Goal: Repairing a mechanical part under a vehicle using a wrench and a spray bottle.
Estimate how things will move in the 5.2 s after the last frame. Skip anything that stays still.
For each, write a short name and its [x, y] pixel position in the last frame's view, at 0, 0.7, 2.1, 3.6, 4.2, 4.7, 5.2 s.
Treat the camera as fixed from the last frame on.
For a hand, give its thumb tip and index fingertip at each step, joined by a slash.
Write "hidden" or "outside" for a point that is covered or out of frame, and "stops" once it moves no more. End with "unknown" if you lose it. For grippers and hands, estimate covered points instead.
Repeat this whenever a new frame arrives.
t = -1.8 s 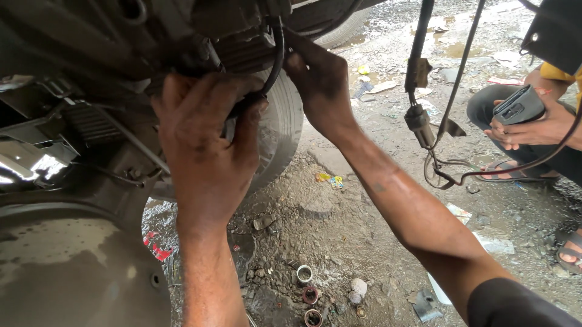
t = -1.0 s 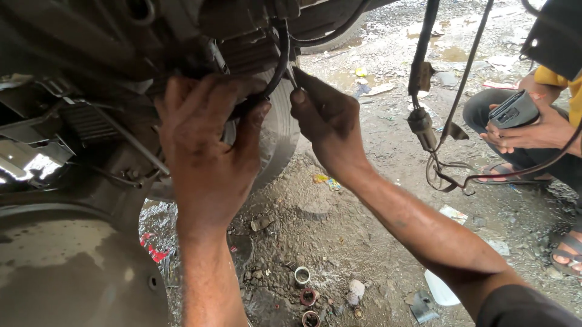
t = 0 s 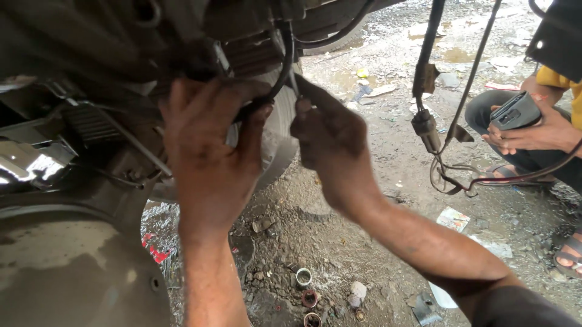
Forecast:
small steel open-end wrench: [297, 93] [299, 82] [296, 80] [287, 57] [287, 108] [296, 72] [290, 84]
left hand: [262, 109]/[260, 99] [268, 111]/[258, 97] [268, 108]/[261, 97] [269, 115]/[260, 103] [273, 114]/[263, 99] [263, 113]/[252, 89] [300, 187]/[289, 168]
right hand: [299, 110]/[294, 79] [302, 96]/[292, 82] [299, 91]/[294, 69] [294, 63]/[292, 36] [291, 124]/[281, 97] [300, 83]/[295, 58] [299, 101]/[291, 101]

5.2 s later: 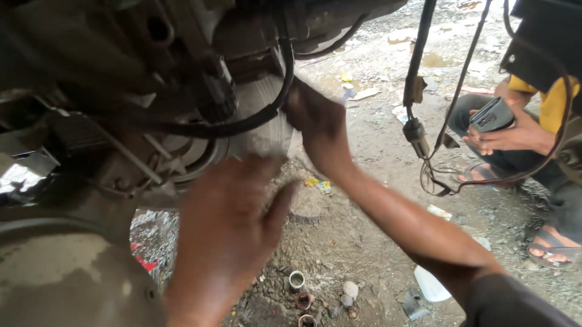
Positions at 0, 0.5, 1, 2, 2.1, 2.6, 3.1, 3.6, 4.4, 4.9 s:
small steel open-end wrench: [283, 77] [289, 107] [292, 90] [275, 135] [284, 121] [289, 107] [278, 108] [292, 113] [276, 127] [290, 102]
left hand: [294, 175]/[283, 158] [311, 248]/[295, 230] [333, 279]/[322, 263] [338, 279]/[326, 267] [336, 282]/[324, 266] [335, 281]/[324, 264] [334, 284]/[322, 268] stops
right hand: [292, 94]/[283, 94] [293, 126]/[285, 101] [295, 101]/[288, 73] [281, 155]/[268, 129] [285, 134]/[282, 109] [288, 115]/[283, 91] [284, 118]/[267, 98] [295, 129]/[286, 104] [282, 146]/[266, 117] [292, 111]/[283, 92]

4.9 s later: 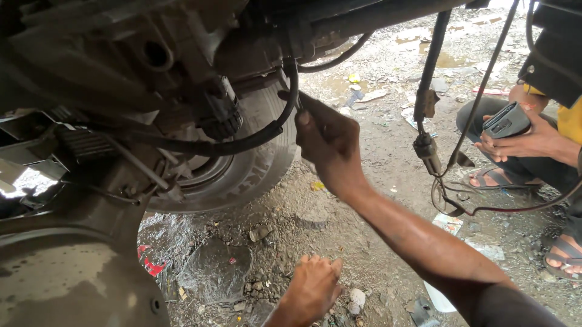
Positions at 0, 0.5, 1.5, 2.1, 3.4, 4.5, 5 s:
small steel open-end wrench: [299, 104] [289, 127] [302, 98] [291, 121] [290, 129] [295, 120] [303, 108]
right hand: [301, 114]/[291, 94] [294, 134]/[275, 102] [307, 108]/[294, 89] [296, 140]/[276, 119] [294, 152]/[277, 111] [300, 130]/[282, 96] [307, 121]/[299, 94]

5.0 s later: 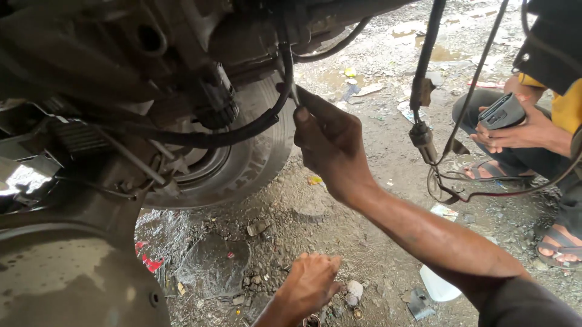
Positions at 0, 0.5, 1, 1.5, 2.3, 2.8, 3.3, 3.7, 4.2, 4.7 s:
small steel open-end wrench: [296, 100] [288, 77] [283, 119] [293, 100] [289, 132] [292, 83] [281, 131] [289, 101] [290, 69] [294, 106]
right hand: [301, 113]/[293, 87] [293, 92]/[275, 80] [284, 133]/[275, 92] [296, 112]/[291, 87] [294, 150]/[289, 123] [299, 93]/[286, 69] [286, 148]/[278, 112] [296, 112]/[283, 84] [298, 85]/[287, 100] [299, 121]/[290, 98]

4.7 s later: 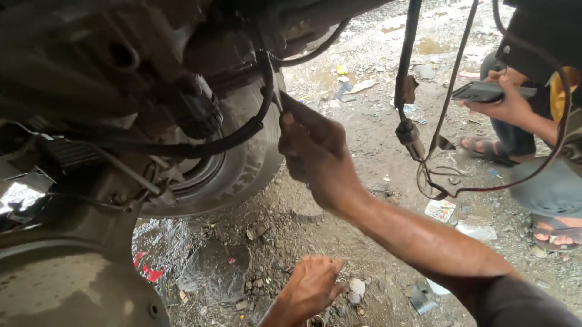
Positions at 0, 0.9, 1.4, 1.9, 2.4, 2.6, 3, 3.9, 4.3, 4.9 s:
small steel open-end wrench: [279, 105] [266, 108] [274, 104] [279, 74] [280, 83] [280, 93] [281, 82] [277, 85] [282, 72] [283, 55]
left hand: [346, 288]/[335, 270] [348, 290]/[335, 274] [346, 291]/[335, 275] [346, 292]/[335, 275] [348, 299]/[336, 280] [347, 299]/[334, 281] [267, 138]/[247, 106] [270, 110]/[259, 94] [271, 111]/[262, 97] [274, 114]/[265, 96]
right hand: [285, 120]/[276, 97] [274, 124]/[258, 86] [283, 114]/[267, 89] [282, 81]/[263, 82] [282, 92]/[279, 121] [288, 95]/[281, 127] [292, 85]/[287, 122] [290, 91]/[288, 121] [293, 74]/[295, 110] [283, 58]/[275, 85]

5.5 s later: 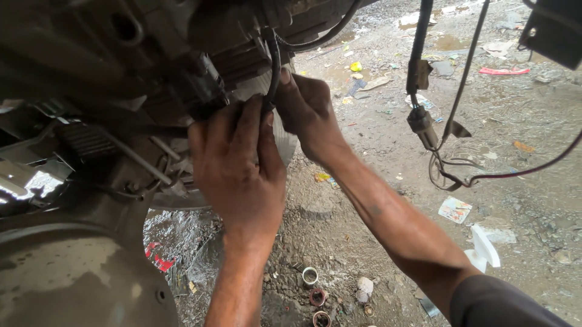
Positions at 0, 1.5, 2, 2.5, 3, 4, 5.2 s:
small steel open-end wrench: [281, 71] [279, 91] [289, 94] [281, 85] [279, 65] [280, 81] [270, 89]
left hand: [265, 118]/[257, 98] [265, 118]/[255, 98] [263, 118]/[256, 100] [262, 114]/[256, 98] [263, 117]/[258, 99] [261, 116]/[259, 100] [142, 2]/outside
right hand: [285, 78]/[277, 113] [290, 94]/[282, 123] [299, 97]/[284, 117] [293, 95]/[277, 99] [289, 68]/[279, 53] [288, 84]/[267, 94] [282, 81]/[273, 107]

